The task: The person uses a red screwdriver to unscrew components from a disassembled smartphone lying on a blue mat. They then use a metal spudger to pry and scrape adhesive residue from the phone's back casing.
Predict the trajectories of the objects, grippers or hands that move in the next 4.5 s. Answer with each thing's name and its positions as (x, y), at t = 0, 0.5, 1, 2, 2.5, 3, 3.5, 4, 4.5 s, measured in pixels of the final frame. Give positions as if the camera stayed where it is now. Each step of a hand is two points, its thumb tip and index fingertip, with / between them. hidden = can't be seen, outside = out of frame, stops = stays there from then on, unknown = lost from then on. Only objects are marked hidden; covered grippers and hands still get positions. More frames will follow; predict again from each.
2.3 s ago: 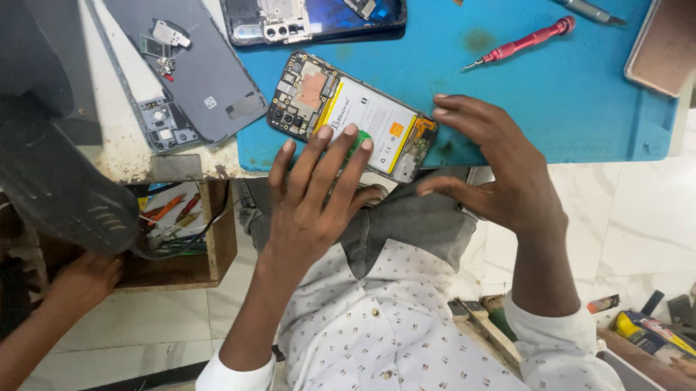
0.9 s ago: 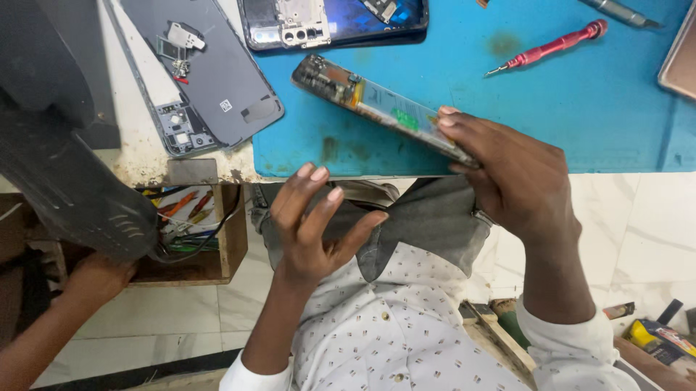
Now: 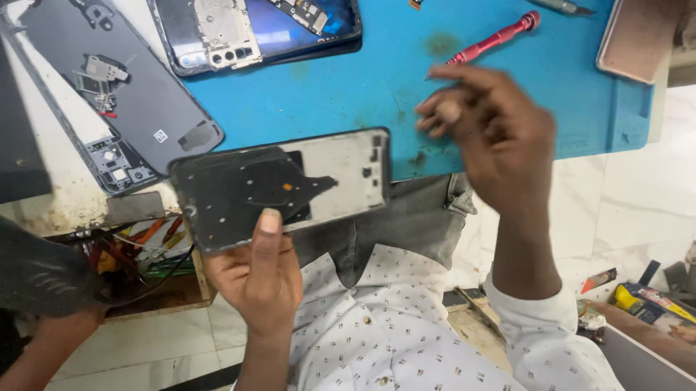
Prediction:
disassembled smartphone chassis with battery: (283, 189) (291, 214) (293, 226) (292, 217) (300, 231) (308, 233) (314, 235) (300, 228) (298, 227)
silver metal blade tool: (555, 3) hidden hidden (626, 44) (438, 216) (430, 239) (417, 241) (424, 242) (418, 235)
left hand: (276, 229)/(252, 214) (330, 318)/(202, 245) (338, 260)/(237, 270) (342, 255)/(247, 228) (350, 264)/(255, 239) (352, 255)/(280, 236) (357, 255)/(284, 241) (341, 252)/(262, 236) (340, 255)/(268, 225)

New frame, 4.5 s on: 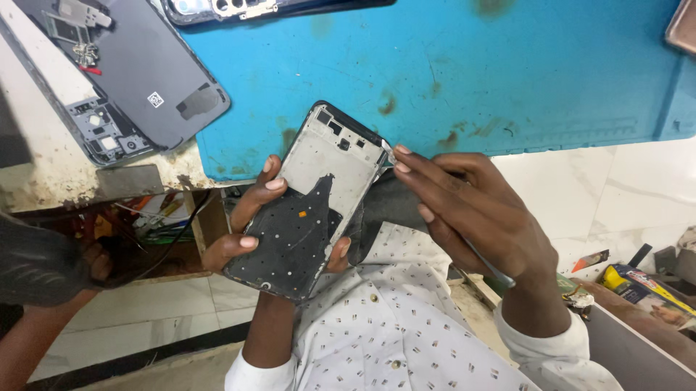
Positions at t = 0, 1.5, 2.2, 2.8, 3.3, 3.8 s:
silver metal blade tool: (451, 219) (441, 200) (438, 195) (433, 193) (426, 190) (415, 180)
left hand: (352, 232)/(276, 198) (356, 227)/(273, 203) (355, 228)/(271, 212) (355, 227)/(270, 216) stops
right hand: (422, 197)/(408, 162) (410, 181)/(392, 152) (403, 172)/(383, 146) (393, 170)/(370, 141) (395, 175)/(369, 142) (388, 162)/(365, 132)

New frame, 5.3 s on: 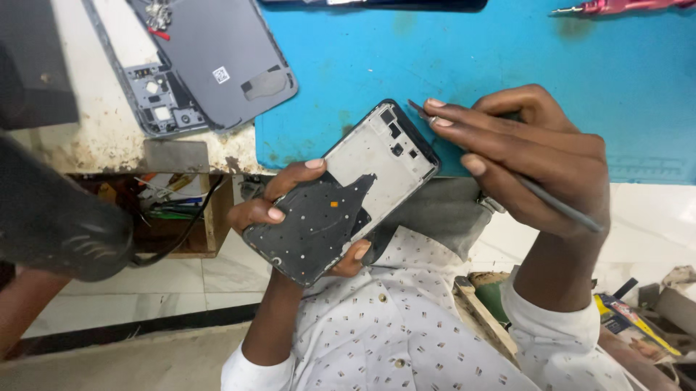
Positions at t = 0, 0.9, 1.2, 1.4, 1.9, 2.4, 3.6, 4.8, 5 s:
disassembled smartphone chassis with battery: (341, 193) (347, 203) (350, 200) (351, 199) (355, 203) (355, 195) (342, 186) (344, 201) (343, 201)
silver metal blade tool: (511, 174) (507, 234) (502, 234) (491, 226) (507, 233) (492, 199) (499, 170) (499, 240) (501, 241)
left hand: (372, 237)/(284, 207) (384, 238)/(298, 227) (387, 240)/(306, 213) (390, 238)/(313, 209) (392, 240)/(308, 228) (395, 237)/(312, 211) (373, 234)/(285, 204) (373, 245)/(289, 220) (372, 244)/(299, 206)
right hand: (468, 154)/(456, 121) (469, 191)/(464, 171) (467, 191)/(464, 167) (463, 189)/(459, 162) (465, 189)/(463, 164) (451, 162)/(446, 135) (457, 147)/(452, 125) (460, 214)/(472, 193) (462, 214)/(473, 193)

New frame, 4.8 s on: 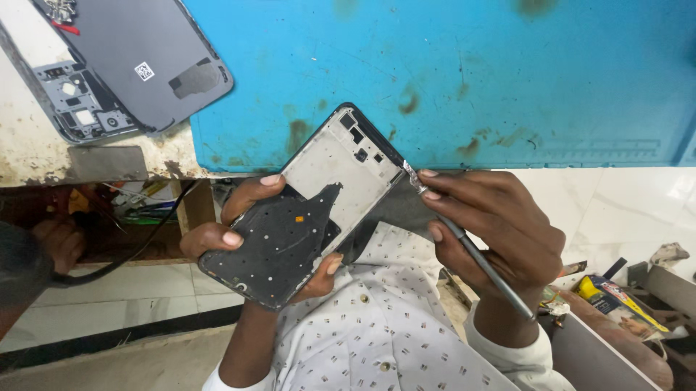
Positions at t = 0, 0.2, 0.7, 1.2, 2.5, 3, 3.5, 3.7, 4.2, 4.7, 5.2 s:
disassembled smartphone chassis with battery: (304, 206) (306, 205) (305, 203) (303, 203) (307, 204) (294, 201) (263, 215) (250, 211) (262, 174) (246, 206) (291, 182)
silver metal blade tool: (465, 239) (468, 240) (462, 241) (455, 235) (436, 229) (428, 189) (418, 195) (410, 194) (438, 187) (452, 231) (500, 218)
left hand: (340, 250)/(244, 231) (341, 249)/(256, 214) (341, 246)/(271, 189) (339, 249)/(262, 206) (340, 249)/(248, 228) (322, 252)/(234, 216) (296, 249)/(197, 156) (285, 216)/(187, 148) (260, 187)/(267, 172) (250, 210)/(258, 187) (285, 184)/(303, 171)
right hand: (425, 213)/(435, 190) (428, 213)/(436, 191) (424, 212)/(429, 190) (419, 198)/(416, 179) (399, 180)/(394, 162) (384, 161)/(374, 133) (369, 159)/(360, 133) (369, 155)/(357, 127) (395, 156)/(379, 131) (404, 207)/(379, 181) (440, 196)/(428, 178)

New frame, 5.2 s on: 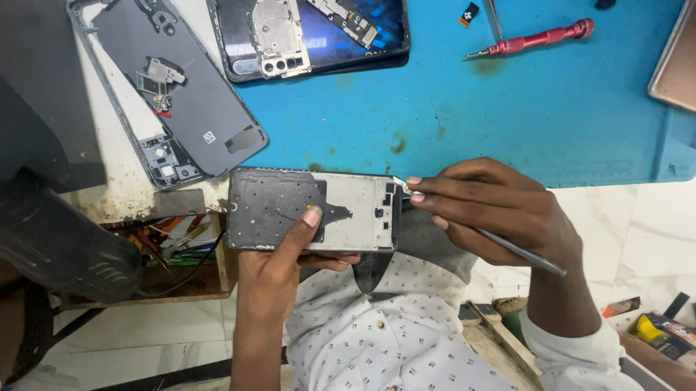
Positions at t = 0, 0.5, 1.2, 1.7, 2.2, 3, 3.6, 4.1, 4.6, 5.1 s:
silver metal blade tool: (480, 230) (449, 227) (467, 231) (441, 230) (421, 221) (452, 221) (417, 214) (344, 211) (333, 199) (335, 200)
right hand: (432, 216)/(419, 202) (412, 213)/(397, 197) (410, 207)/(395, 196) (392, 202)/(371, 191) (377, 207)/(346, 189) (396, 206)/(374, 188) (373, 204)/(342, 185) (310, 207)/(271, 186) (300, 199)/(266, 178) (298, 203)/(263, 181)

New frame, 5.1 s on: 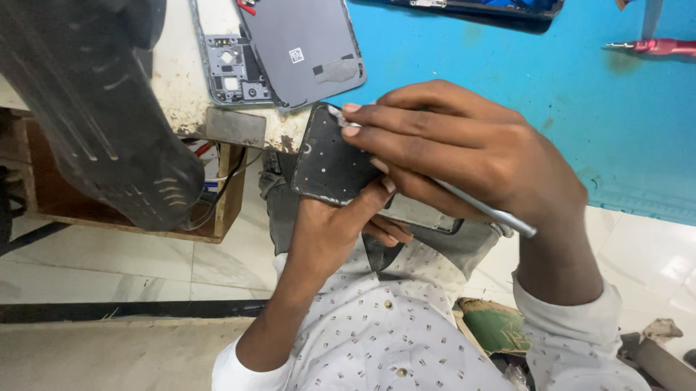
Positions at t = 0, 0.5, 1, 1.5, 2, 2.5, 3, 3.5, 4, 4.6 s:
disassembled smartphone chassis with battery: (372, 176) (370, 174) (369, 175) (377, 168) (383, 169) (377, 190) (315, 344) (421, 165) (458, 155) (454, 131)
silver metal blade tool: (435, 180) (422, 161) (436, 162) (527, 194) (615, 234) (666, 203) (671, 197) (694, 231) (565, 168) (564, 152)
left hand: (382, 183)/(388, 173) (384, 187)/(391, 172) (383, 184)/(388, 171) (383, 180)/(387, 175) (384, 179)/(385, 175) (381, 199)/(388, 193) (124, 209)/(129, 199) (436, 187)/(437, 176) (433, 253)/(421, 185) (90, 235)/(87, 224)
right hand: (382, 172)/(357, 136) (358, 165)/(347, 115) (361, 140)/(360, 116) (445, 159)/(443, 140) (524, 197)/(527, 175) (624, 174)/(618, 168) (631, 169)/(625, 159) (683, 236)/(650, 182) (474, 209)/(528, 142) (472, 187)/(524, 113)

